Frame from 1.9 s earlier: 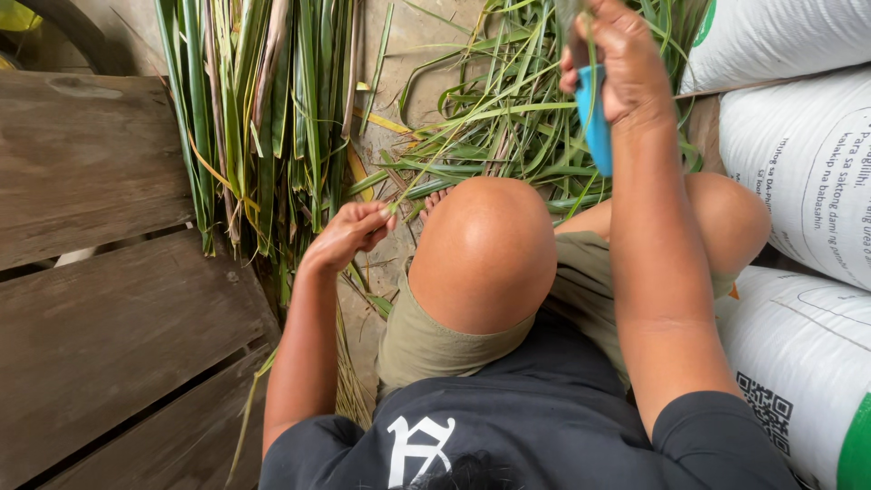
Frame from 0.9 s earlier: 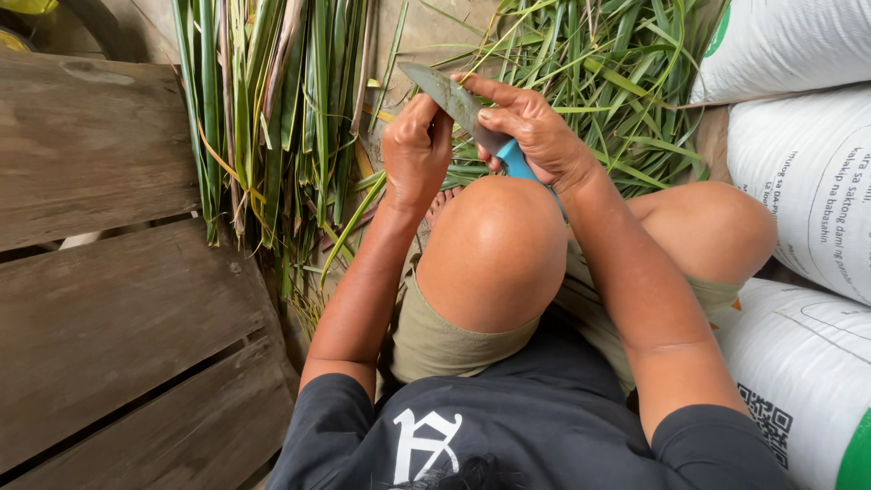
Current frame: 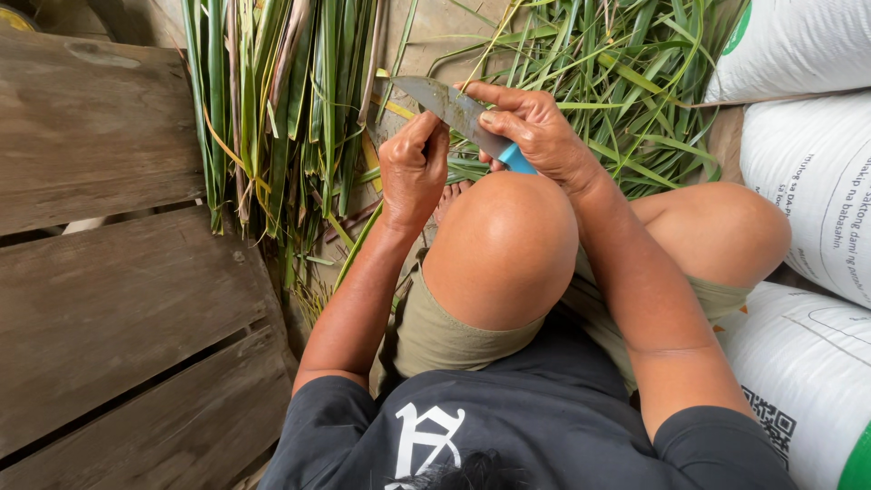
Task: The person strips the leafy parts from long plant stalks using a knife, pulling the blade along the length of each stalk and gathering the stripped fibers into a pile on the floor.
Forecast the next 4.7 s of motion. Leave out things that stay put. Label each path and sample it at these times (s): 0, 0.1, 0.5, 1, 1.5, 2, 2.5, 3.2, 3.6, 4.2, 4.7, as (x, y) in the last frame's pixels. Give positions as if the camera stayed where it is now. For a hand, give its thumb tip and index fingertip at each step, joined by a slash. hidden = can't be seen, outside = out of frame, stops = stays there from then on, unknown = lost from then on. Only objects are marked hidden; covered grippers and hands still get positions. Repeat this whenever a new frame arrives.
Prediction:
knife with blue handle: (498, 143) (498, 144) (548, 103) (580, 87) (623, 86) (547, 108) (548, 94) (514, 142) (508, 144) (568, 96) (548, 113)
thin palm leaf stalk: (446, 112) (447, 113) (451, 127) (441, 162) (384, 110) (492, 83) (471, 83) (484, 91) (479, 91) (485, 114) (476, 83)
left hand: (436, 125)/(440, 141) (436, 127)/(442, 143) (438, 150)/(442, 139) (403, 210)/(408, 200) (352, 182)/(367, 185) (475, 87)/(485, 92) (446, 115)/(460, 134) (472, 118)/(463, 143) (461, 133)/(454, 153) (458, 159)/(448, 182) (461, 106)/(476, 114)
right hand: (480, 119)/(458, 95) (480, 122)/(458, 94) (535, 68)/(525, 25) (570, 43)/(561, 1) (627, 20)/(629, 40) (531, 75)/(529, 68) (530, 58)/(521, 22) (492, 123)/(467, 96) (490, 121)/(473, 100) (549, 57)/(537, 28) (528, 87)/(513, 43)

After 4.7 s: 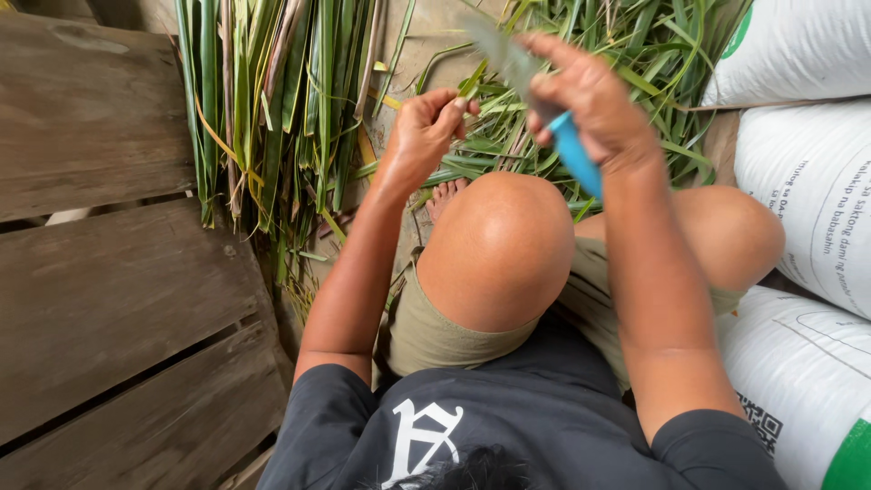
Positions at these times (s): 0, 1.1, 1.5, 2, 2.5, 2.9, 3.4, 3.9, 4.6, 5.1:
knife with blue handle: (548, 112) (509, 134) (532, 115) (533, 106) (629, 79) (565, 136) (589, 84) (534, 132) (574, 96) (601, 83)
thin palm leaf stalk: (476, 79) (458, 93) (468, 92) (447, 122) (382, 92) outside (476, 78) (489, 74) (470, 127) (446, 151)
left hand: (461, 102)/(476, 111) (447, 109)/(456, 103) (446, 126)/(458, 120) (412, 174)/(419, 166) (363, 154)/(373, 141) (461, 9)/outside (444, 115)/(448, 81) (475, 91)/(492, 100) (443, 159)/(454, 161) (402, 188)/(415, 196)
right hand: (530, 84)/(515, 39) (487, 111)/(469, 68) (516, 85)/(502, 47) (515, 76)/(501, 44) (643, 8)/(633, 40) (558, 111)/(523, 59) (587, 30)/(577, 38) (519, 108)/(507, 56) (563, 67)/(551, 25) (591, 44)/(582, 8)

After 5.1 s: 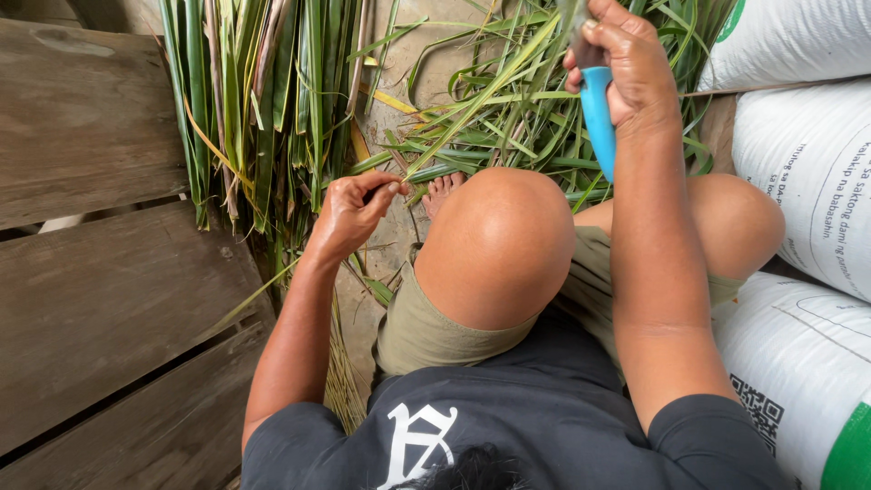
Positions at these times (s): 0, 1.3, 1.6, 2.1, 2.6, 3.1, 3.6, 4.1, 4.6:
knife with blue handle: (593, 71) (585, 86) (520, 113) (515, 116) (594, 76) (551, 76) (542, 86) (514, 94) (504, 106)
thin palm leaf stalk: (438, 146) (453, 43) (489, 55) (486, 64) (480, 121) (492, 41) (487, 59) (471, 67) (477, 68)
left hand: (395, 185)/(408, 192) (438, 75)/(449, 75) (476, 72)/(492, 86) (465, 91)/(471, 110) (462, 141)/(472, 152) (503, 49)/(512, 30) (470, 79)/(486, 88) (455, 95)/(468, 95) (475, 76)/(476, 81)
right hand: (581, 31)/outside (572, 56)/(564, 19) (505, 90)/(476, 47) (500, 95)/(477, 60) (592, 23)/outside (555, 26)/outside (531, 44)/outside (503, 64)/(492, 16) (492, 80)/(472, 41)

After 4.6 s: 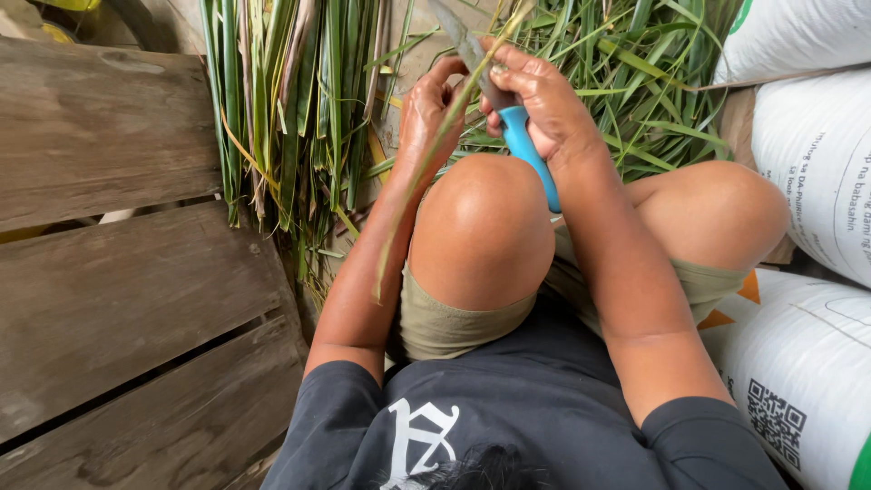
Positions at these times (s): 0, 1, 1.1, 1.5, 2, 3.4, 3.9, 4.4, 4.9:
knife with blue handle: (505, 103) (489, 106) (537, 81) (537, 112) (488, 125) (560, 92) (572, 101) (576, 94) (561, 89)
thin palm leaf stalk: (476, 68) (454, 77) (474, 91) (479, 62) (457, 80) hidden hidden hidden hidden
pile of stripped leaf strips: (626, 79) (626, 79) (626, 79) (626, 79) (626, 79) (626, 79) (626, 79) (631, 71) (600, 48)
left hand: (473, 75)/(476, 80) (461, 86)/(464, 107) (462, 99)/(475, 104) (470, 71)/(487, 76) (455, 96)/(474, 93) (364, 193)/(357, 189) (438, 68)/(412, 32) (568, 160)/(570, 137) (378, 104)/(377, 92)
right hand: (491, 78)/(473, 43) (473, 80)/(462, 47) (522, 38)/(525, 15) (518, 83)/(506, 33) (474, 105)/(464, 69) (561, 83)/(554, 70) (575, 86)/(571, 79) (582, 79)/(577, 71) (565, 74)/(557, 69)

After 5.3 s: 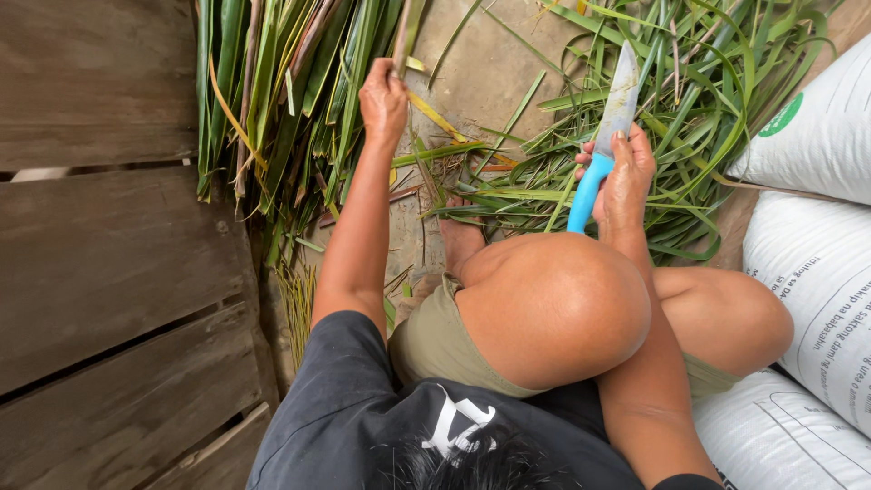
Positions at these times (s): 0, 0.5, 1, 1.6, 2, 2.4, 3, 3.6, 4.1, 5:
knife with blue handle: (606, 146) (597, 142) (602, 144) (594, 139) (592, 143) (588, 150) stops
dry brown palm leaf: (403, 34) (252, 66) (235, 101) hidden hidden hidden hidden hidden hidden hidden
green palm leaf: hidden hidden (332, 67) (102, 153) (224, 70) (232, 110) (232, 110) hidden hidden hidden
bunch of green palm leaves: hidden (364, 79) (364, 79) (364, 79) (364, 79) (364, 79) (420, 47) (294, 72) (336, 108) (336, 108)
left hand: (393, 71)/(403, 71) (274, 106)/(251, 93) (322, 106)/(326, 103) (116, 205)/(147, 169) (224, 94)/(228, 88) (385, 100)/(339, 64) (429, 111)/(399, 75) (325, 96)/(265, 38) (276, 82)/(252, 65) (284, 79)/(282, 77)
right hand: (616, 134)/(610, 122) (606, 131)/(599, 122) (612, 133)/(607, 120) (604, 127)/(598, 117) (601, 134)/(593, 122) (595, 138)/(588, 128) (594, 142)/(587, 133) (590, 135)/(584, 124) stops

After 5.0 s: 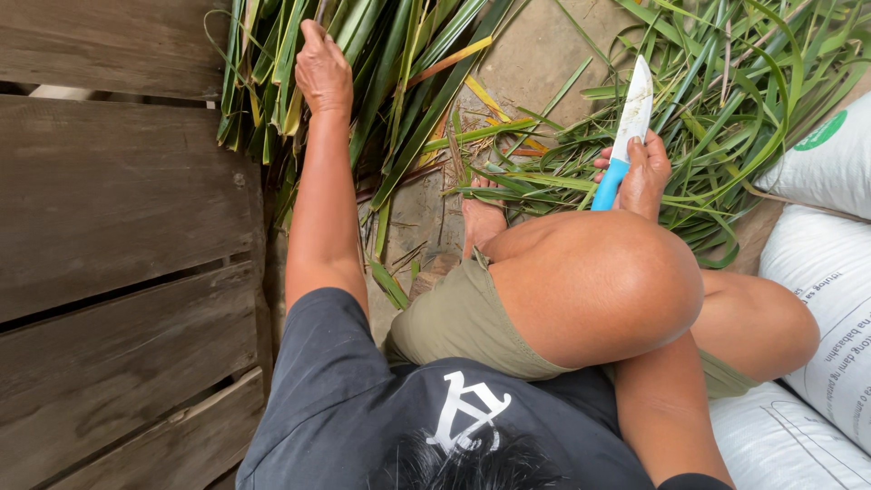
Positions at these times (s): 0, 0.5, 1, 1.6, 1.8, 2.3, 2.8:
knife with blue handle: (623, 150) (619, 149) (619, 149) (619, 146) (613, 149) (613, 142) (589, 160)
green palm leaf: (358, 30) (364, 37) (356, 44) (343, 44) (353, 49) (326, 46) (513, 45)
left hand: (322, 38)/(321, 36) (358, 63)/(362, 61) (364, 85)/(342, 74) (337, 93)/(334, 87) (339, 107)/(331, 108) (326, 91)/(320, 60) (523, 89)/(496, 44)
right hand: (633, 140)/(631, 124) (629, 140)/(627, 124) (629, 140)/(627, 124) (628, 137)/(622, 124) (624, 137)/(617, 124) (626, 130)/(619, 115) (596, 148)/(584, 142)

